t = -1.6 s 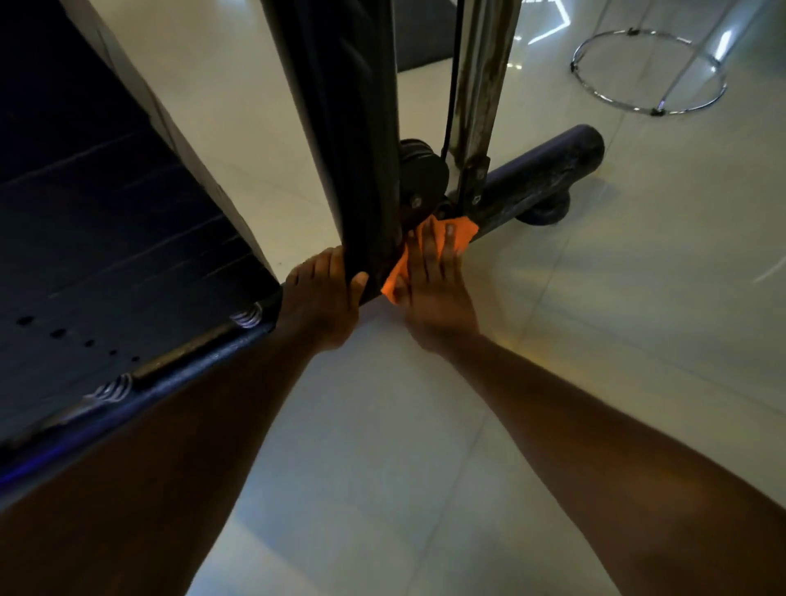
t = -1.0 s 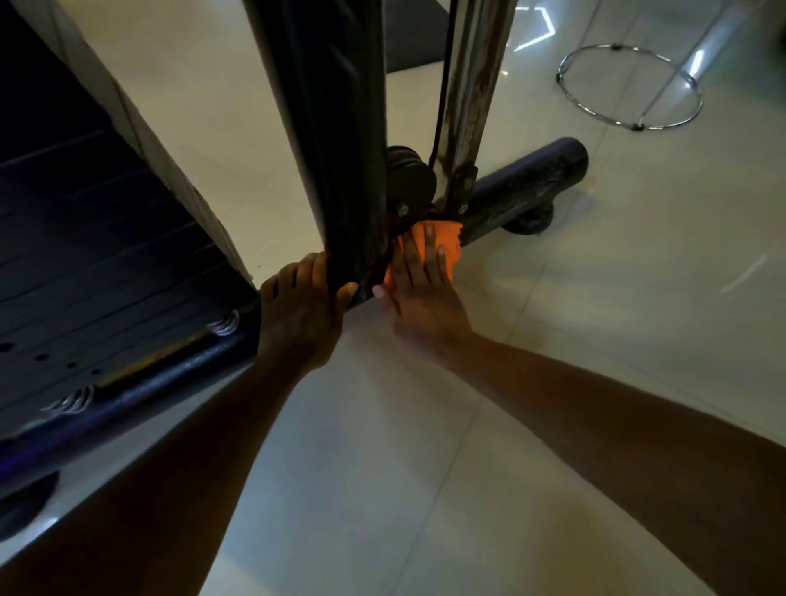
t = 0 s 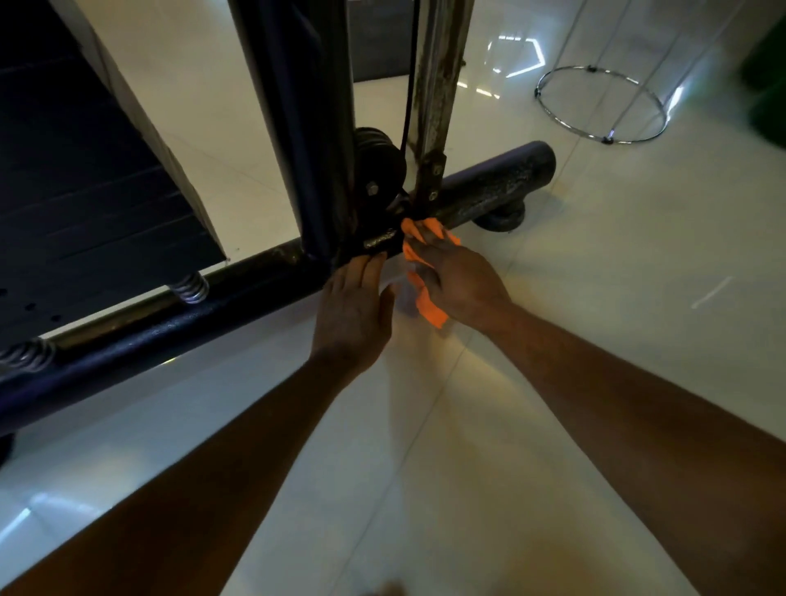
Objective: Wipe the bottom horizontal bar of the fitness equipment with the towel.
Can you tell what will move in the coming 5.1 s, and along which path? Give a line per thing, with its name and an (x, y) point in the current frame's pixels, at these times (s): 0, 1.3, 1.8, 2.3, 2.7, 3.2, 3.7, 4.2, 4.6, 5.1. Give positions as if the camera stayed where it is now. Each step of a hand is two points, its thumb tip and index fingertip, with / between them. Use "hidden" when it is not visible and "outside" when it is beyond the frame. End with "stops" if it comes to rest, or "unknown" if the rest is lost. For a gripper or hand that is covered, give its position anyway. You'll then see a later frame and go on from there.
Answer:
orange towel: (427, 261) (491, 186) (526, 171) (519, 170) (522, 173) (519, 173) (496, 179) (514, 174) (530, 171) (522, 206)
left hand: (390, 284)/(379, 253) (443, 216)/(388, 196) (431, 223)/(390, 196) (435, 223)/(393, 194) (434, 222)/(393, 194) (431, 223)/(394, 193) (430, 225)/(394, 193) (480, 229)/(466, 206) (484, 202)/(468, 166) (473, 220)/(476, 186)
right hand: (414, 262)/(405, 230) (473, 205)/(465, 171) (516, 166)/(504, 152) (505, 178)/(492, 159) (510, 174)/(499, 156) (499, 172)/(492, 159) (482, 177)/(472, 160) (498, 175)/(489, 158) (517, 167)/(510, 150) (514, 197)/(511, 178)

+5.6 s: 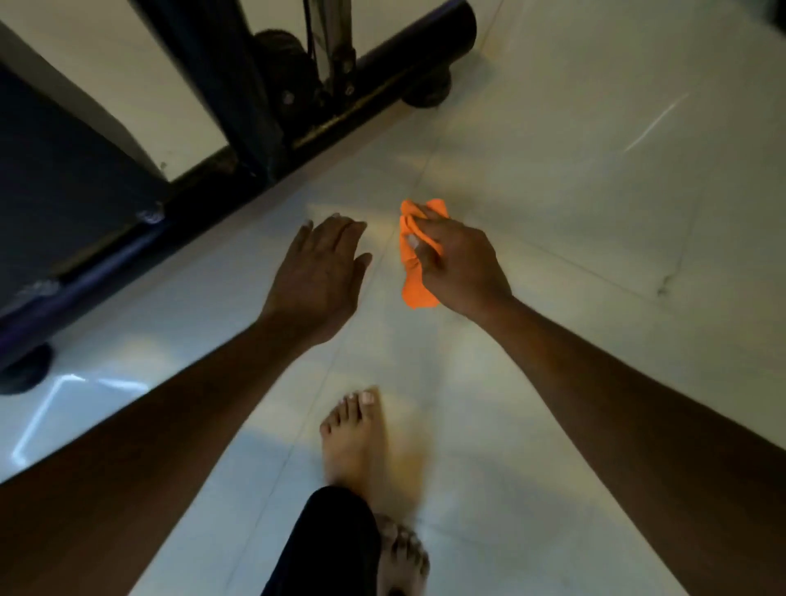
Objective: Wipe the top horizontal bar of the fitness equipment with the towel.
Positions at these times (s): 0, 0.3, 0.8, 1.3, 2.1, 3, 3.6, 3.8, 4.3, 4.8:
orange towel: (422, 249) outside hidden hidden hidden hidden hidden hidden hidden hidden

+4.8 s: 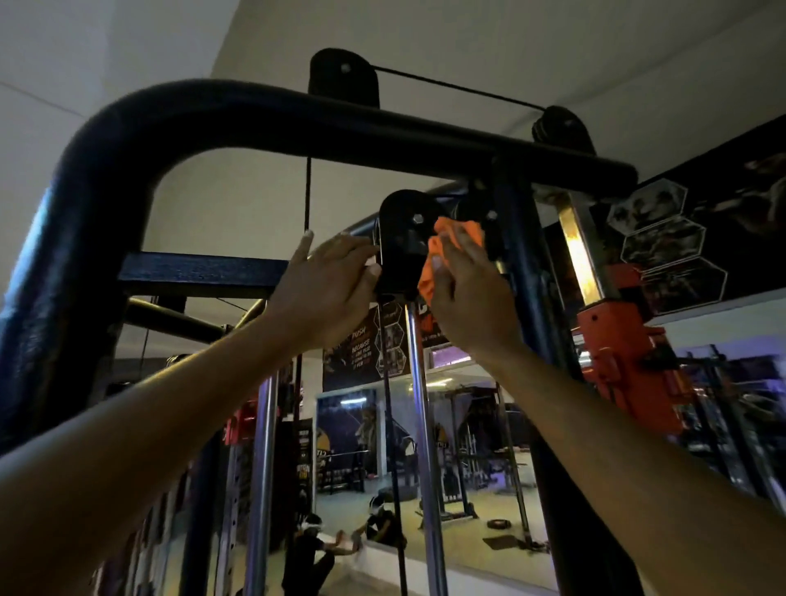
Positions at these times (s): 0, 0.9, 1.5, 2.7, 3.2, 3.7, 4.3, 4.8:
orange towel: (450, 256) (433, 239) (428, 224) (434, 247) (462, 284) (495, 291) (497, 289) (507, 308)
left hand: (375, 266)/(376, 243) (380, 246)/(380, 207) (386, 250)/(385, 207) (384, 248)/(382, 203) (395, 268)/(392, 210) (443, 279)/(443, 238) (444, 280)/(443, 240) (455, 292)/(456, 252)
right hand: (438, 257)/(443, 228) (408, 249)/(411, 209) (400, 227)/(404, 190) (408, 257)/(411, 216) (445, 296)/(438, 262) (467, 300)/(472, 256) (468, 293)/(474, 253) (489, 315)/(485, 267)

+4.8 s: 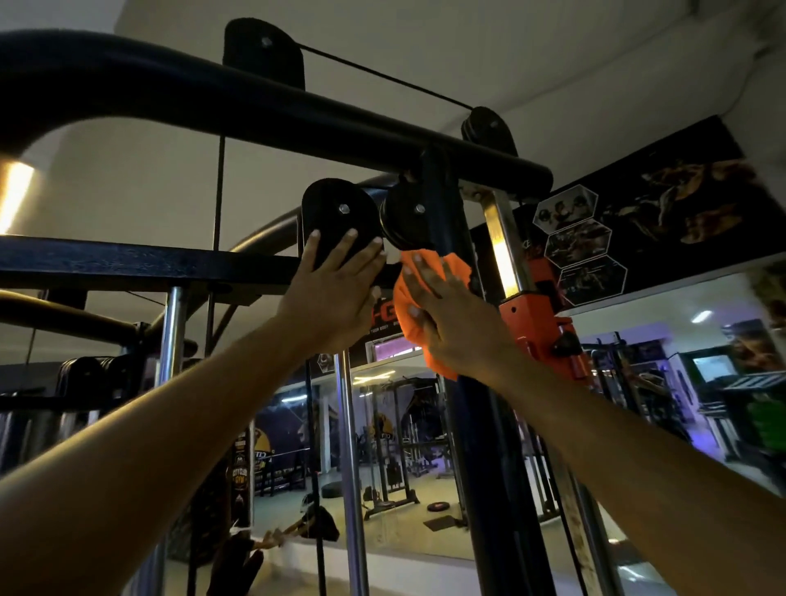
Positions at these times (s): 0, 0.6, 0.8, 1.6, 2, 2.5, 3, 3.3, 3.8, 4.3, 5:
orange towel: (431, 301) (506, 234) (488, 229) (452, 206) (451, 210) (454, 216) (465, 261) (474, 284) (484, 335) (493, 370) (484, 333)
left hand: (379, 285)/(382, 244) (450, 242)/(451, 235) (441, 216)/(439, 214) (427, 226)/(418, 191) (426, 229)/(417, 193) (424, 232)/(415, 196) (430, 251)/(418, 206) (431, 257)/(416, 216) (423, 291)/(426, 251) (425, 315)/(425, 271) (428, 325)/(422, 281)
right hand: (414, 308)/(411, 260) (496, 235)/(489, 200) (472, 226)/(470, 195) (439, 213)/(445, 175) (437, 216)/(443, 179) (443, 221)/(448, 185) (452, 264)/(457, 226) (459, 294)/(468, 251) (469, 349)/(475, 301) (477, 382)/(487, 332) (466, 345)/(476, 298)

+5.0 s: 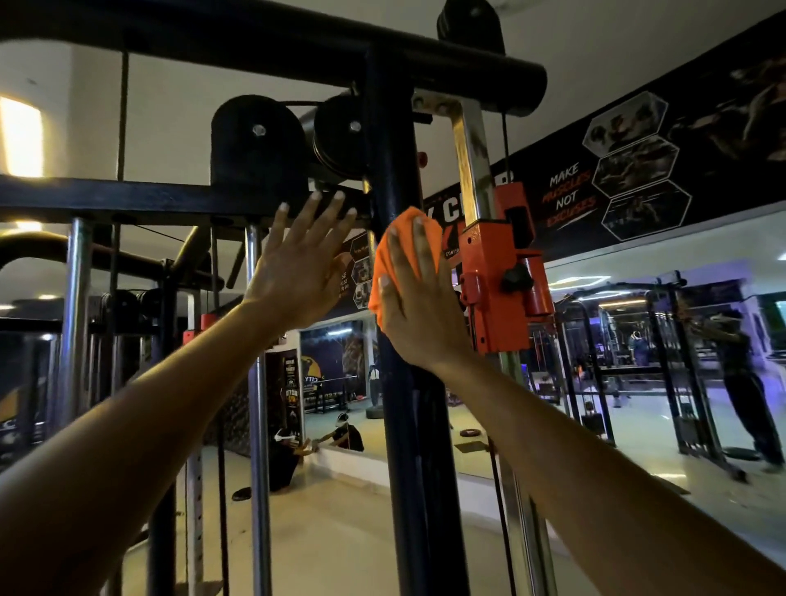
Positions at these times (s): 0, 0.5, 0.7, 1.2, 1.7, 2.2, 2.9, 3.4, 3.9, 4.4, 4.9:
orange towel: (407, 264) (419, 293) (417, 312) (417, 337) (419, 360) (420, 378) (433, 498) (438, 499) (445, 550) outside outside
left hand: (346, 255)/(347, 208) (365, 263)/(366, 237) (374, 261)/(376, 259) (384, 275)/(384, 277) (383, 299)/(386, 294) (385, 323)/(384, 307) (388, 390)/(387, 371) (394, 413)/(389, 403) (397, 455)/(391, 434) (402, 512)/(392, 476) (404, 558)/(399, 520)
right hand: (386, 277)/(400, 226) (396, 300)/(411, 252) (400, 324)/(416, 276) (401, 350)/(420, 301) (403, 371)/(421, 322) (401, 389)/(422, 338) (412, 514)/(433, 455) (417, 523)/(436, 463) (421, 576)/(446, 511) outside/(460, 572) outside

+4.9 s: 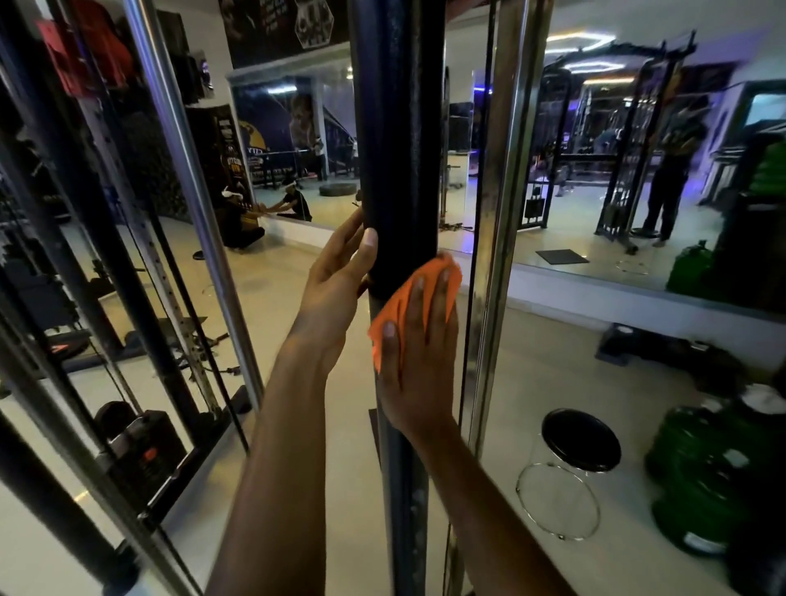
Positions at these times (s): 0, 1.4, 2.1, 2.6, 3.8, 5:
orange towel: (415, 310) (413, 440) (417, 449) (420, 464) (416, 507) (418, 585)
left hand: (373, 237)/(367, 208) (378, 350)/(380, 327) (382, 380)/(381, 363) (384, 407)/(388, 390) (388, 481)/(392, 460) (396, 553)/(393, 530)
right hand: (390, 328)/(426, 280) (391, 453)/(422, 417) (390, 469)/(419, 427) (400, 486)/(428, 442) (399, 521)/(415, 491) (404, 594)/(418, 564)

